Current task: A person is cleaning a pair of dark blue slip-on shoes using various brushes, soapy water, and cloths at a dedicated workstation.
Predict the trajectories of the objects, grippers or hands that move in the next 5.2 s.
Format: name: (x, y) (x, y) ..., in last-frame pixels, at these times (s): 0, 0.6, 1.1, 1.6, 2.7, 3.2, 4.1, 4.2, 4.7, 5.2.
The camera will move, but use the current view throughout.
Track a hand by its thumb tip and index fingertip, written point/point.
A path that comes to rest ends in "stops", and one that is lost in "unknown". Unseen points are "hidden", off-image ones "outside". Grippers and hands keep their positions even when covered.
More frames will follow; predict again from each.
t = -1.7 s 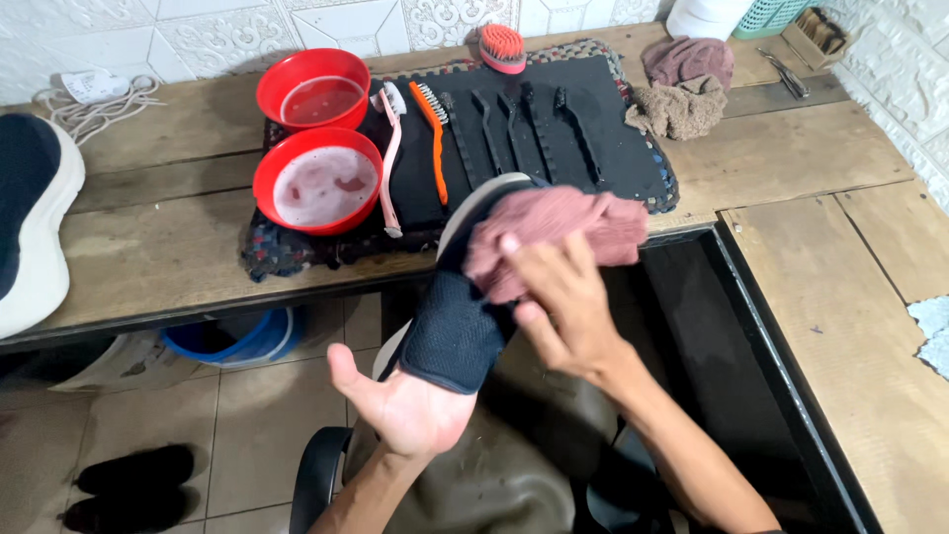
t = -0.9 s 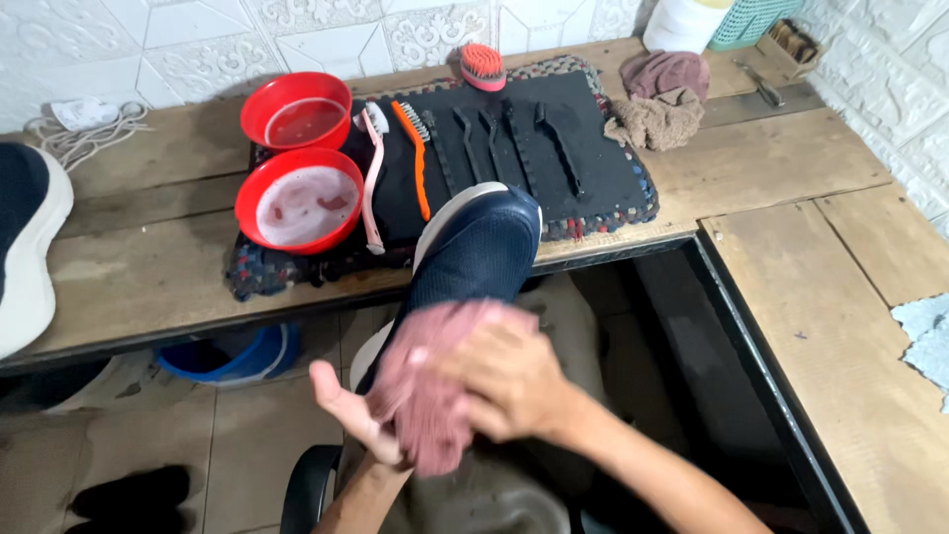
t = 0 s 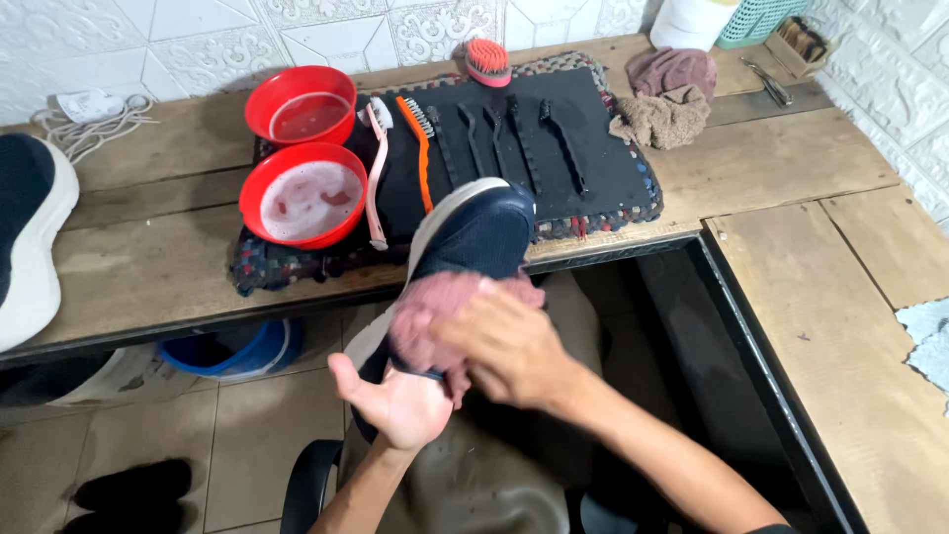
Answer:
navy slip-on shoe with white sole: (457, 270) (445, 270) (462, 269) (418, 268) (509, 266) (493, 195) (462, 152) (467, 156) (494, 173) (444, 174)
pink cloth: (445, 319) (450, 299) (446, 321) (494, 330) (563, 324) (623, 197) (544, 313) (556, 294) (557, 290) (513, 291)
left hand: (337, 351)/(433, 291) (365, 367)/(439, 323) (325, 343)/(425, 278) (266, 329)/(391, 242) (463, 370)/(469, 316) (467, 303)/(453, 297) (458, 177)/(413, 141) (488, 187)/(430, 148) (455, 153)/(442, 141) (449, 174)/(441, 165)
right hand: (473, 338)/(443, 311) (480, 345)/(438, 313) (469, 350)/(434, 321) (540, 323)/(523, 299) (547, 311)/(552, 314) (604, 267)/(604, 194) (548, 317)/(545, 282) (551, 307)/(561, 271) (555, 317)/(553, 302) (561, 328)/(563, 320)

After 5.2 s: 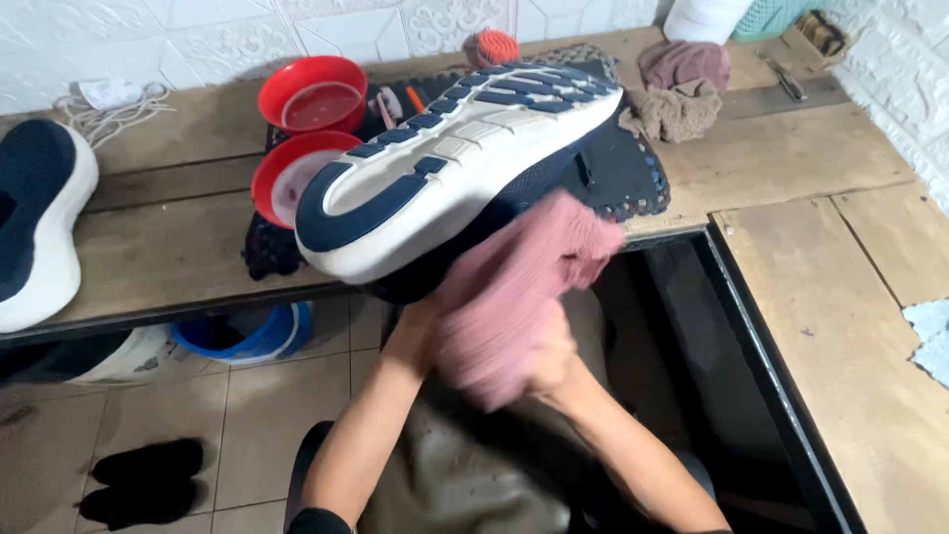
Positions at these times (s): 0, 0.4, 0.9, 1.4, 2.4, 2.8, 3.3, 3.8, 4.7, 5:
navy slip-on shoe with white sole: (452, 178) (456, 220) (470, 252) (466, 261) (435, 305) (420, 298) (417, 305) (429, 313) (423, 320) (425, 320)
pink cloth: (519, 294) (502, 286) (785, 127) (697, 184) stops
small black brush: (498, 149) (498, 149) (498, 149) (498, 149) (498, 149) (498, 149) (498, 149) (460, 139) (367, 115) (449, 158)
left hand: (457, 179)/(450, 170) (401, 232)/(404, 226) (362, 250)/(371, 249) (384, 226)/(400, 235) (413, 275)/(409, 232) (410, 263)/(407, 245) (406, 269)/(401, 253) (412, 284)/(413, 262) (407, 285)/(404, 270) (409, 284)/(410, 262)
right hand: (566, 332)/(568, 324) (535, 317)/(513, 308) (792, 136)/(777, 135) (600, 343)/(550, 231) (540, 153)/(552, 145) (523, 148)/(538, 143) (498, 154)/(518, 157) (455, 93)/(458, 93) (403, 107)/(398, 107) (457, 151)/(492, 136)

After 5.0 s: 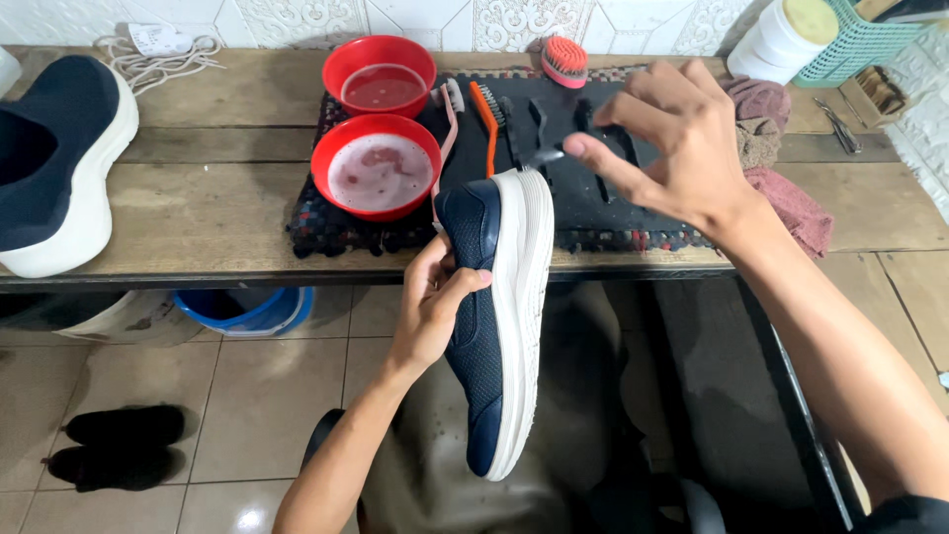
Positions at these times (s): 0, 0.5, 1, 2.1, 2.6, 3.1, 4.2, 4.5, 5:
navy slip-on shoe with white sole: (498, 314) (506, 323) (506, 319) (505, 323) (513, 328) (491, 314) (504, 316) stops
small black brush: (560, 151) (593, 242) (576, 274) (571, 169) (404, 144) (539, 172) (596, 292) (589, 300) (579, 317)
left hand: (488, 275)/(489, 252) (496, 279)/(498, 261) (498, 275)/(493, 264) (496, 277)/(495, 259) (502, 287)/(506, 263) (477, 268)/(481, 243) (498, 273)/(499, 246) (499, 273)/(499, 248) (494, 270)/(493, 243)
right hand: (569, 145)/(604, 134) (574, 237)/(628, 226) (576, 269)/(615, 261) (578, 189)/(591, 157) (460, 145)/(426, 140) (543, 170)/(578, 153) (597, 293)/(630, 292) (593, 297)/(624, 295) (582, 312)/(613, 309)

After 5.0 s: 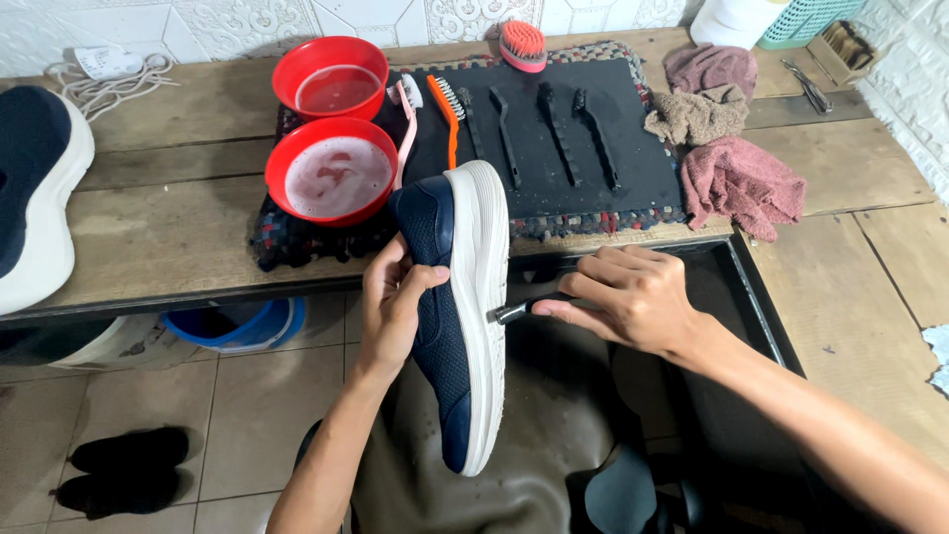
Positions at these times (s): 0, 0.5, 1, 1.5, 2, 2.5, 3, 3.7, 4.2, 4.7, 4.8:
navy slip-on shoe with white sole: (458, 309) (455, 308) (483, 329) (467, 321) (448, 310) (459, 275) (470, 268) (488, 298) (488, 305) (483, 316) (482, 317)
small black brush: (534, 307) (523, 330) (436, 87) (352, 133) (504, 303) (512, 323) (518, 350) (551, 267) (543, 277) (542, 278) (572, 218)
left hand: (449, 266)/(447, 239) (444, 266)/(442, 241) (464, 283)/(465, 264) (454, 280)/(459, 252) (435, 257)/(434, 244) (441, 233)/(440, 203) (449, 228)/(451, 201) (467, 247)/(471, 222) (476, 263)/(479, 247) (489, 276)/(499, 252) (491, 275)/(500, 250)
right hand: (542, 301)/(575, 295) (533, 321)/(569, 313) (477, 114)/(472, 84) (421, 121)/(373, 113) (537, 277)/(561, 276) (530, 311)/(548, 302) (538, 332)/(549, 322) (561, 279)/(582, 270) (564, 276)/(579, 269) (561, 271)/(579, 266) (581, 242)/(602, 239)

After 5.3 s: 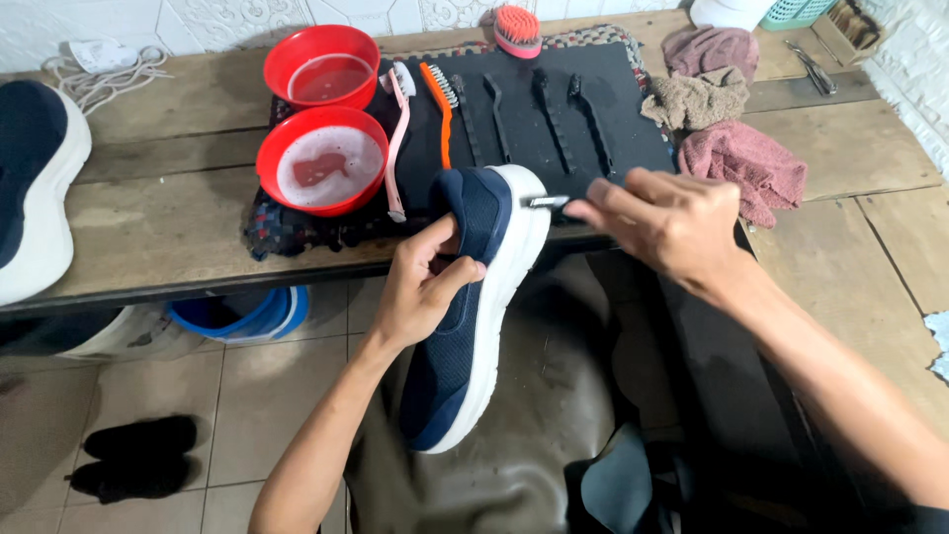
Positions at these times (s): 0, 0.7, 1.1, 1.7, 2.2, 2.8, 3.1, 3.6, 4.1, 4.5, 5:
navy slip-on shoe with white sole: (473, 303) (473, 305) (475, 293) (480, 295) (479, 305) (464, 310) (458, 296) (485, 272) (483, 253) (483, 245) (492, 249)
small black brush: (564, 202) (526, 280) (570, 190) (568, 180) (517, 129) (356, 115) (491, 143) (563, 173) (531, 229) (514, 300) (542, 254)
left hand: (483, 266)/(493, 237) (483, 262)/(496, 229) (483, 257)/(495, 218) (482, 253)/(495, 216) (474, 257)/(480, 225) (465, 267)/(461, 254) (451, 248)/(456, 217) (477, 224)/(478, 211) (473, 196)/(477, 171) (467, 184)/(470, 164) (475, 204)/(480, 176)
right hand: (571, 228)/(595, 223) (543, 260)/(571, 254) (571, 220)/(599, 220) (576, 206)/(599, 205) (550, 158)/(529, 119) (413, 115)/(365, 104) (508, 128)/(528, 132) (562, 187)/(590, 188) (537, 233)/(566, 226) (524, 288)/(558, 279) (536, 274)/(574, 269)

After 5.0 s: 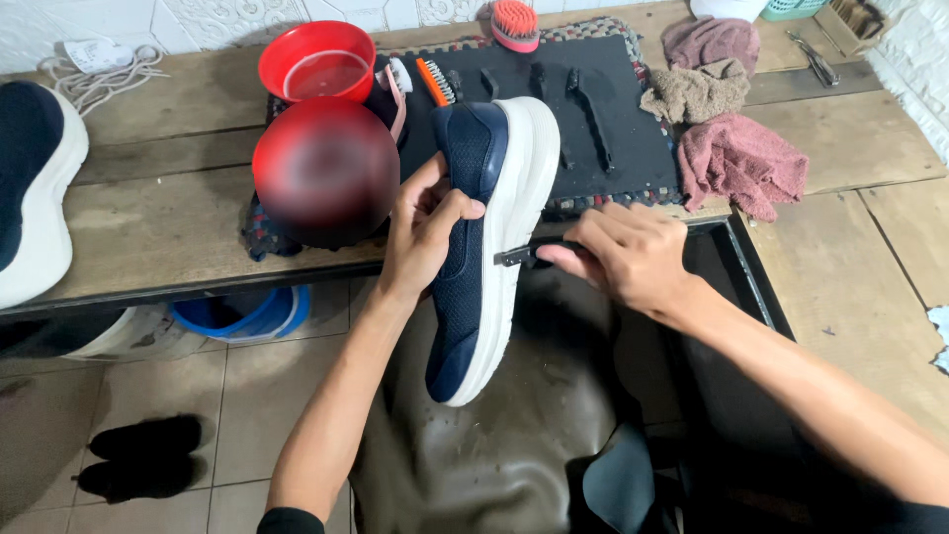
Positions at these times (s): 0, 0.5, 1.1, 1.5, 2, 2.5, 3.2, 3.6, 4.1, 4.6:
navy slip-on shoe with white sole: (488, 248) (485, 269) (473, 287) (476, 302) (478, 263) (460, 234) (468, 269) (476, 302) (461, 323) (461, 329)
small black brush: (537, 252) (528, 261) (549, 210) (548, 229) (538, 235) (516, 292) (510, 322) (556, 210) (553, 231) (561, 189)
left hand: (470, 202)/(474, 175) (465, 220)/(470, 188) (452, 243)/(456, 213) (455, 239)/(457, 199) (454, 207)/(457, 171) (434, 184)/(435, 154) (443, 213)/(442, 174) (454, 249)/(452, 213) (448, 295)/(444, 280) (452, 320)/(441, 308)
right hand: (531, 273)/(569, 267) (547, 265)/(579, 258) (561, 228)/(593, 233) (566, 237)/(587, 241) (544, 258)/(574, 256) (517, 318)/(549, 307) (522, 309)/(552, 298) (562, 242)/(594, 240) (558, 243)/(592, 244) (569, 193)/(603, 196)

